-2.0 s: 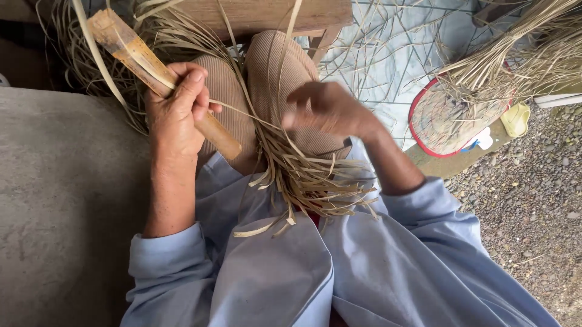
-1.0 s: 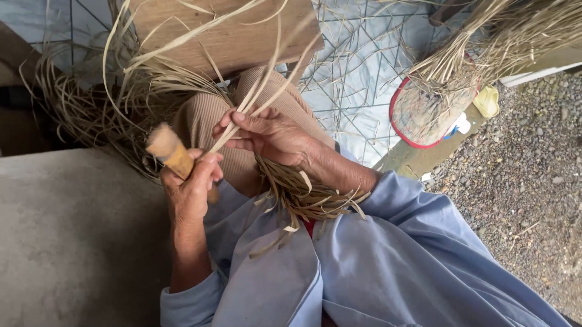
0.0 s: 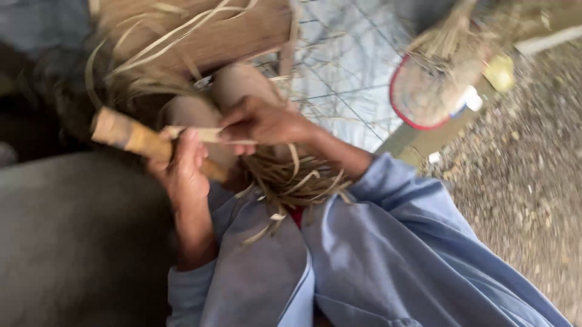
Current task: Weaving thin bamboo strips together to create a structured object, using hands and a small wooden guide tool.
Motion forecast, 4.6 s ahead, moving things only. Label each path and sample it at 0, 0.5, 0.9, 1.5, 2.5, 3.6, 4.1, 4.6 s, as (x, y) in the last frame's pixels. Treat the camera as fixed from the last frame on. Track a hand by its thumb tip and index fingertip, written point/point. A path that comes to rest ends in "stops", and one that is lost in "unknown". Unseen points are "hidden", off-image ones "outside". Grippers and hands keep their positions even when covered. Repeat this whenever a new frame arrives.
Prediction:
flat wooden guide tool: (158, 148) (224, 125) (223, 130) (195, 117) (137, 107) (226, 85) (275, 97) (173, 60)
small bunch of thin bamboo strips: (214, 135) (253, 123) (248, 129) (253, 108) (249, 130) (267, 117) (280, 118) (258, 136)
left hand: (188, 133)/(180, 138) (256, 121)/(247, 122) (250, 127)/(245, 125) (216, 104)/(225, 110) (166, 93)/(170, 91) (244, 89)/(237, 114) (285, 93)/(276, 107) (172, 61)/(180, 68)
right hand: (224, 137)/(211, 137) (265, 132)/(268, 143) (264, 140)/(267, 152) (278, 124)/(276, 136) (283, 137)/(294, 155) (278, 125)/(287, 140) (280, 121)/(285, 129) (289, 142)/(305, 157)

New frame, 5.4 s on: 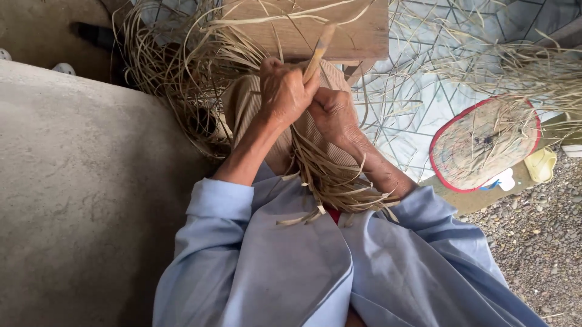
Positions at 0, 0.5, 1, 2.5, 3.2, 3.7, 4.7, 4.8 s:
flat wooden guide tool: (309, 73) (204, 42) (301, 82) (249, 49) (191, 33) (299, 89) (236, 112) (236, 112)
small bunch of thin bamboo strips: (307, 94) (291, 103) (309, 94) (286, 85) (292, 87) (306, 109) (263, 105) (264, 105)
left hand: (319, 67)/(309, 64) (218, 21)/(220, 44) (315, 78)/(292, 97) (264, 35)/(258, 49) (211, 26)/(225, 42) (313, 84)/(298, 95) (264, 100)/(266, 113) (261, 99)/(267, 111)
right hand: (309, 104)/(311, 116) (316, 114)/(316, 131) (307, 96)/(312, 106) (293, 96)/(306, 120) (319, 118)/(322, 127) (308, 117)/(315, 126) (274, 117)/(272, 110) (269, 118)/(268, 111)

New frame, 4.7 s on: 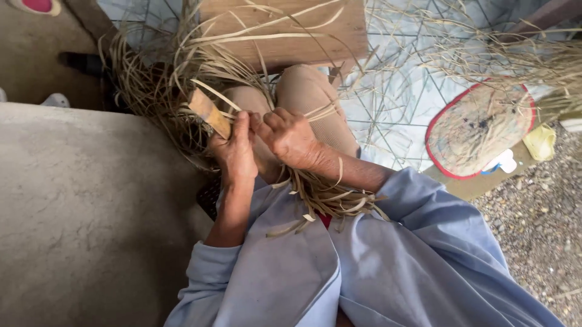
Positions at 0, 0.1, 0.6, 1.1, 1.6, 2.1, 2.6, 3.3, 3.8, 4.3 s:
flat wooden guide tool: (221, 124) (221, 124) (201, 127) (178, 129) (113, 102) (204, 123) (262, 125) (284, 49) (284, 41) (284, 41)
small bunch of thin bamboo strips: (247, 115) (248, 115) (179, 90) (214, 120) (183, 104) (228, 86) (275, 105) (343, 82) (331, 65) (280, 86)
left hand: (247, 110)/(251, 122) (244, 110)/(252, 121) (40, 112)/(58, 112) (203, 110)/(210, 112) (127, 84)/(145, 88) (203, 118)/(227, 130) (289, 118)/(277, 121) (303, 54)/(302, 44) (306, 46)/(315, 41) (286, 80)/(290, 76)
right hand: (259, 125)/(257, 119) (255, 127)/(253, 120) (294, 145)/(308, 147) (323, 170)/(311, 180) (349, 85)/(334, 83) (307, 113)/(305, 116) (278, 139)/(272, 133) (338, 106)/(337, 107) (328, 88)/(323, 90) (283, 108)/(281, 114)

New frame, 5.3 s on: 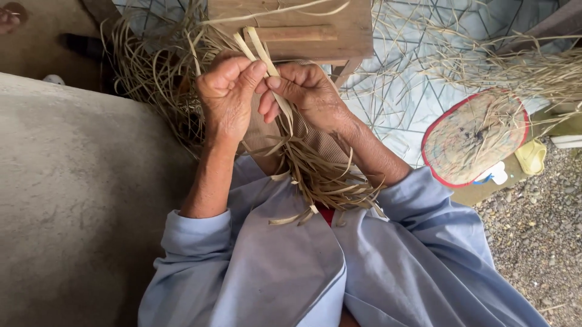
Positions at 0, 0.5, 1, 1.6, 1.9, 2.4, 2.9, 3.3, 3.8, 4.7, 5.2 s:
small bunch of thin bamboo strips: (266, 68) (68, 18) (296, 95) (301, 100) (307, 102) (316, 116) (315, 115) (312, 115) (318, 111) (318, 106) (319, 105)
left hand: (267, 66)/(264, 83) (7, 94)/(12, 98) (301, 105)/(298, 102) (308, 112)/(306, 109) (306, 122)/(309, 120) (312, 147)/(313, 144) (310, 147)/(309, 145) (308, 149)/(309, 145) (312, 144)/(311, 139) (311, 139)/(308, 132) (309, 137)/(307, 130)
right hand: (268, 82)/(257, 94) outside/(512, 10) (304, 110)/(307, 113) (304, 110)/(298, 107) (305, 117)/(311, 124) (310, 144)/(307, 134) (305, 149)/(303, 136) (308, 148)/(307, 138) (307, 145)/(308, 136) (302, 141)/(305, 134) (301, 138)/(305, 131)

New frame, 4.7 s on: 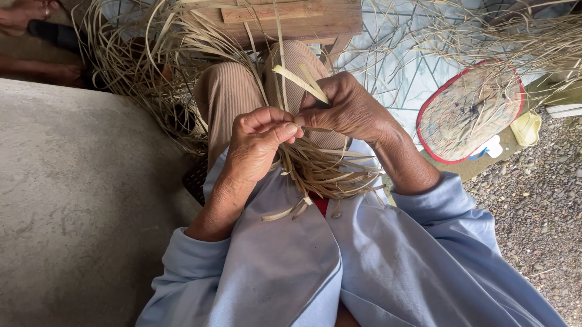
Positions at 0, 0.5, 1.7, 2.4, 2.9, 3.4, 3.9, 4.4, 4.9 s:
small bunch of thin bamboo strips: (305, 91) (305, 89) (316, 90) (327, 80) (327, 82) (383, 55) (401, 25) (306, 103) (387, 37)
left hand: (299, 126)/(296, 119) (297, 125)/(295, 117) (282, 115)/(282, 112) (279, 123)/(280, 121) (296, 113)/(293, 114) (248, 113)/(248, 117) (180, 140)/(140, 120) (251, 98)/(254, 97) (276, 134)/(277, 134)
right hand: (290, 129)/(292, 122) (288, 127)/(292, 119) (289, 117)/(292, 102) (294, 111)/(295, 103) (291, 109)/(294, 103) (409, 41)/(405, 42) (397, 16)/(401, 33) (280, 119)/(280, 105) (396, 14)/(360, 37)

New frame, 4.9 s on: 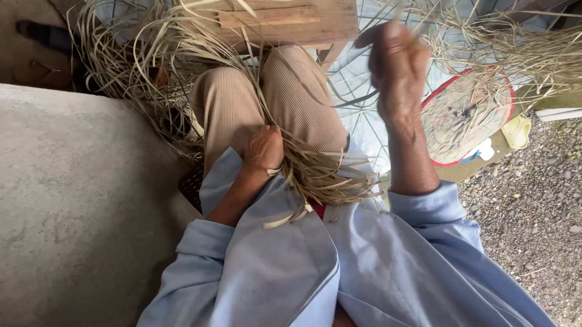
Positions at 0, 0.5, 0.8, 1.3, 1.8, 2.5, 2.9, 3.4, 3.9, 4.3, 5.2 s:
small bunch of thin bamboo strips: (387, 45) (319, 75) (299, 93) (278, 111) (250, 113) (240, 93) (240, 106) (234, 106) (270, 110) (257, 95) (287, 103)
left hand: (274, 138)/(275, 138) (271, 136)/(272, 140) (278, 138)/(270, 133) (270, 111)/(263, 102) (176, 101)/(186, 105) (46, 120)/(93, 92) (256, 99)/(256, 99) (229, 98)/(231, 89) (252, 96)/(250, 96) (201, 87)/(200, 92) (285, 104)/(285, 106)
right hand: (395, 23)/(360, 44) (329, 54)/(306, 99) (299, 91)/(299, 99) (287, 112)/(289, 112) (305, 121)/(297, 119) (306, 117)/(299, 114) (290, 127)/(285, 127) (325, 78)/(319, 60) (313, 129)/(313, 137) (364, 89)/(367, 86) (289, 113)/(284, 110)

